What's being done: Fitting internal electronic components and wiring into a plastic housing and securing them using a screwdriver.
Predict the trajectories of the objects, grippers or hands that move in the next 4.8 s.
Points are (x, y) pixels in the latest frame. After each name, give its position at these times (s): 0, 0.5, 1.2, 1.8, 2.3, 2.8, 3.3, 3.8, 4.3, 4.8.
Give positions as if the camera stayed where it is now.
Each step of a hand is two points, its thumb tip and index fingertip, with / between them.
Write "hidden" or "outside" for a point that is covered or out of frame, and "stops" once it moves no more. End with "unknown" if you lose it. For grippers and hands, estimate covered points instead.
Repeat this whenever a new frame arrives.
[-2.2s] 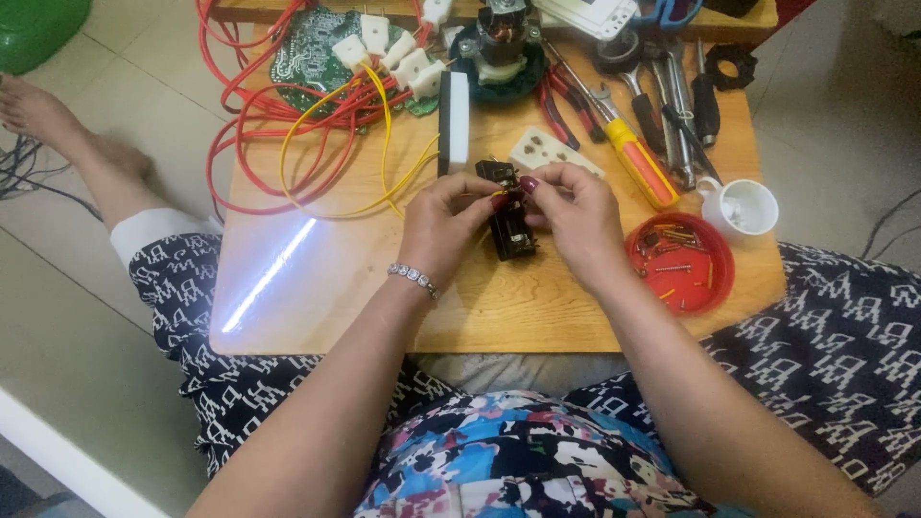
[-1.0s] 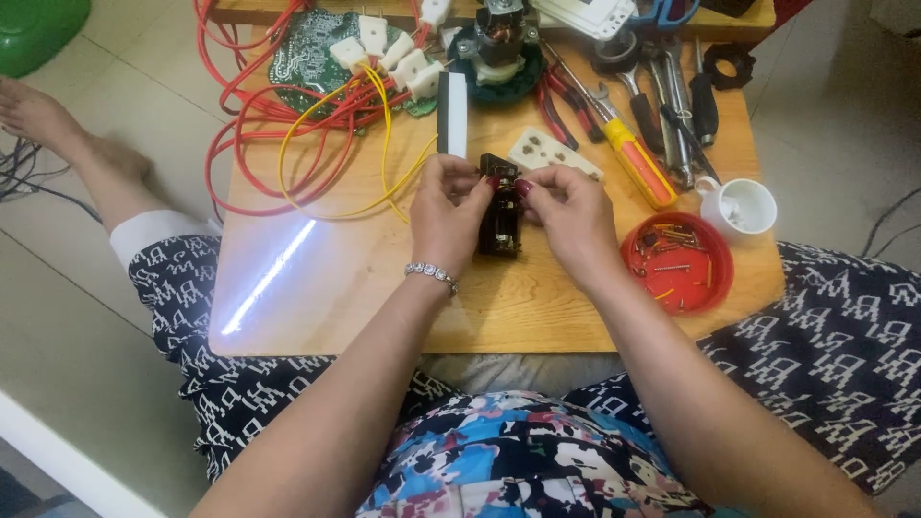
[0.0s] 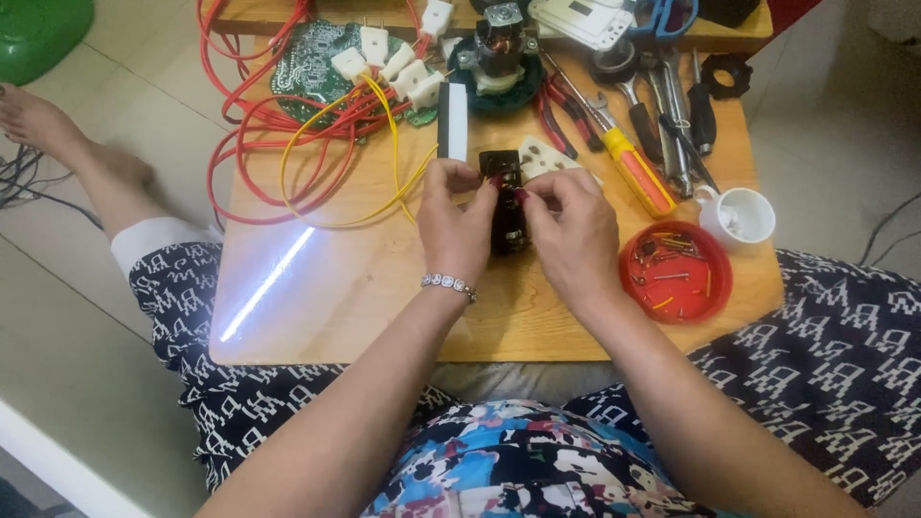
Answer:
black plastic socket housing: (504, 201) (502, 187) (505, 199) (515, 189) (517, 191) stops
left hand: (491, 185)/(472, 178) (492, 187)/(477, 179) (483, 187)/(466, 179) (472, 193)/(465, 175) (490, 194)/(489, 180) (506, 192)/(497, 165) (505, 194)/(497, 171) (498, 189)/(499, 173) (490, 185)/(496, 166) (500, 183)/(504, 169)
right hand: (527, 198)/(527, 193) (517, 196)/(523, 196) (552, 179)/(552, 168) (526, 193)/(533, 183) (531, 193)/(533, 181) (532, 190)/(532, 178) (544, 180)/(534, 179) (543, 187)/(535, 180) stops

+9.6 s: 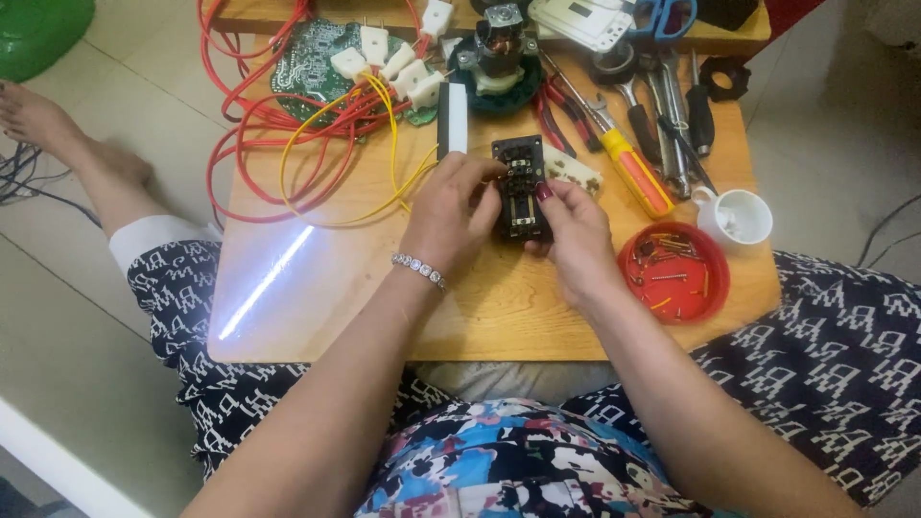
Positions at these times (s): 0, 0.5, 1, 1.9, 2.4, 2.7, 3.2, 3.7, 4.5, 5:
left hand: (495, 189)/(504, 175) (495, 188)/(504, 172) (497, 187)/(505, 172) (494, 181)/(505, 173) (493, 181)/(503, 172) (494, 178)/(502, 167) (491, 172)/(495, 174) (488, 173)/(490, 172) (487, 172)/(482, 166) (489, 194)/(507, 180)

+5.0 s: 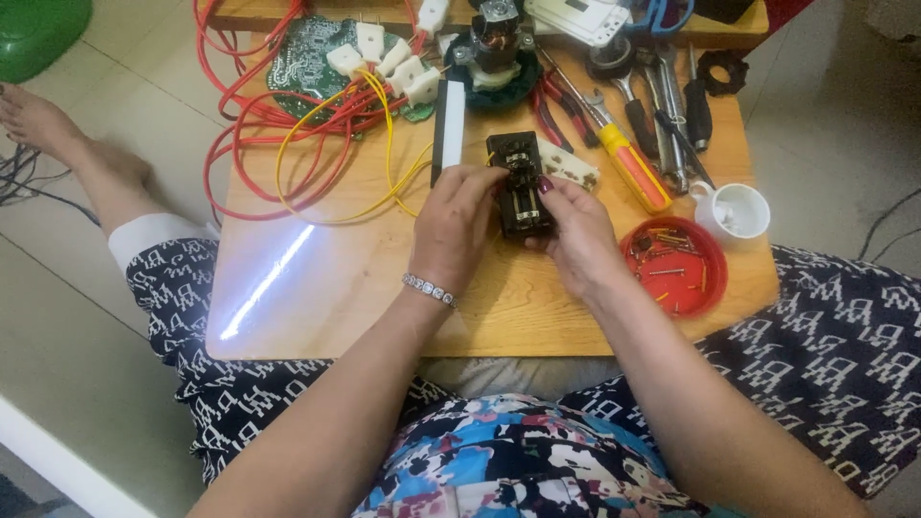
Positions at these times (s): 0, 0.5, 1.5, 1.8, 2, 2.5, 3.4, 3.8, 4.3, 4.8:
left hand: (488, 188)/(506, 174) (492, 185)/(503, 166) (493, 187)/(500, 170) (482, 193)/(494, 171) (482, 184)/(492, 171) (482, 183)/(493, 176) (492, 195)/(494, 185) (540, 231)/(497, 167) (528, 238)/(494, 172) (533, 247)/(507, 179)
right hand: (545, 186)/(535, 180) (545, 186)/(535, 182) (540, 186)/(531, 179) (533, 187)/(526, 186) (528, 187)/(525, 180) (528, 189)/(530, 176) (527, 195)/(524, 160) (536, 190)/(533, 151) (538, 186)/(528, 156) (546, 199)/(534, 177)

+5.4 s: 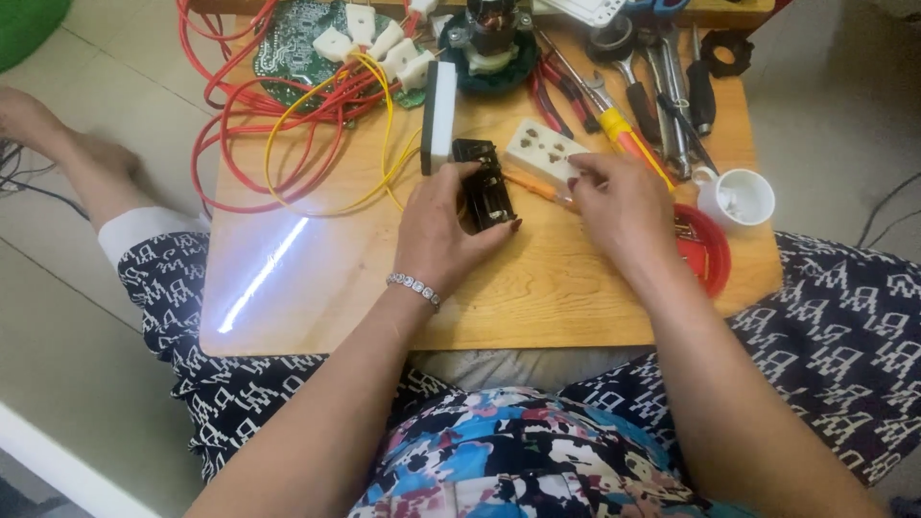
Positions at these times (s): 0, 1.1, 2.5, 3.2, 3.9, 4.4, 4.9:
small orange screwdriver: (538, 187) (544, 222) (554, 190) (548, 196) (550, 198) (552, 192) (551, 188)
left hand: (510, 230)/(473, 167) (511, 232)/(477, 169) (504, 246)/(495, 178) (477, 245)/(487, 177) stops
right hand: (575, 186)/(569, 166) (546, 231)/(551, 222) (567, 200)/(542, 190) (555, 209)/(529, 193) (556, 209)/(536, 203) (561, 197)/(546, 200) (563, 197)/(549, 199)

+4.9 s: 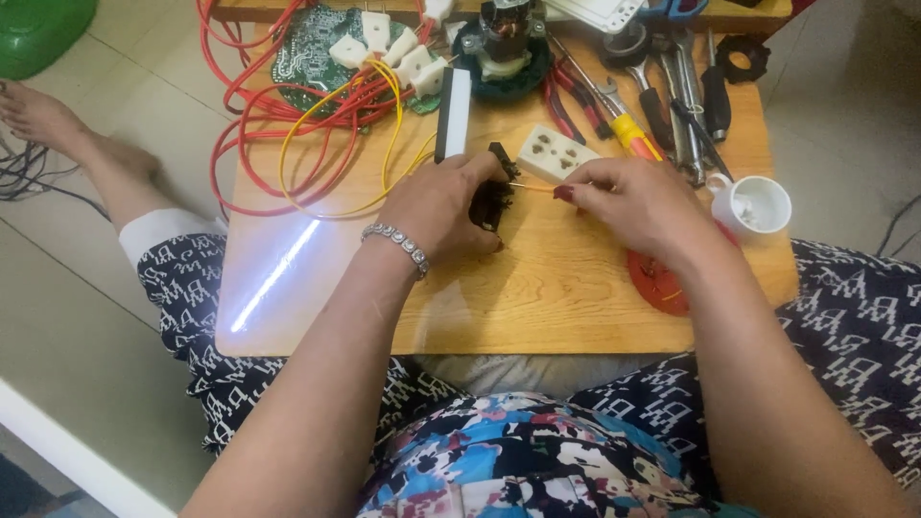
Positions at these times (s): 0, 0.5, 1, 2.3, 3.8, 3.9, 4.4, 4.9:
black plastic socket housing: (491, 190) (492, 190) (490, 189) (493, 190) (487, 197) (484, 193) (501, 202) (527, 151)
small orange screwdriver: (567, 191) (570, 191) (568, 190) (571, 191) (566, 191) (562, 187) (553, 188) (526, 234)
left hand: (487, 246)/(499, 181) (488, 245)/(501, 181) (486, 246)/(498, 181) (487, 249)/(500, 186) (482, 248)/(494, 185) (484, 248)/(489, 179) (516, 230)/(491, 177) (546, 207)/(495, 108)
right hand: (578, 200)/(564, 202) (579, 193)/(568, 194) (578, 198)/(567, 190) (584, 198)/(564, 197) (564, 184)/(545, 187) (566, 175)/(547, 176) (556, 220)/(550, 166) (533, 160)/(536, 141)

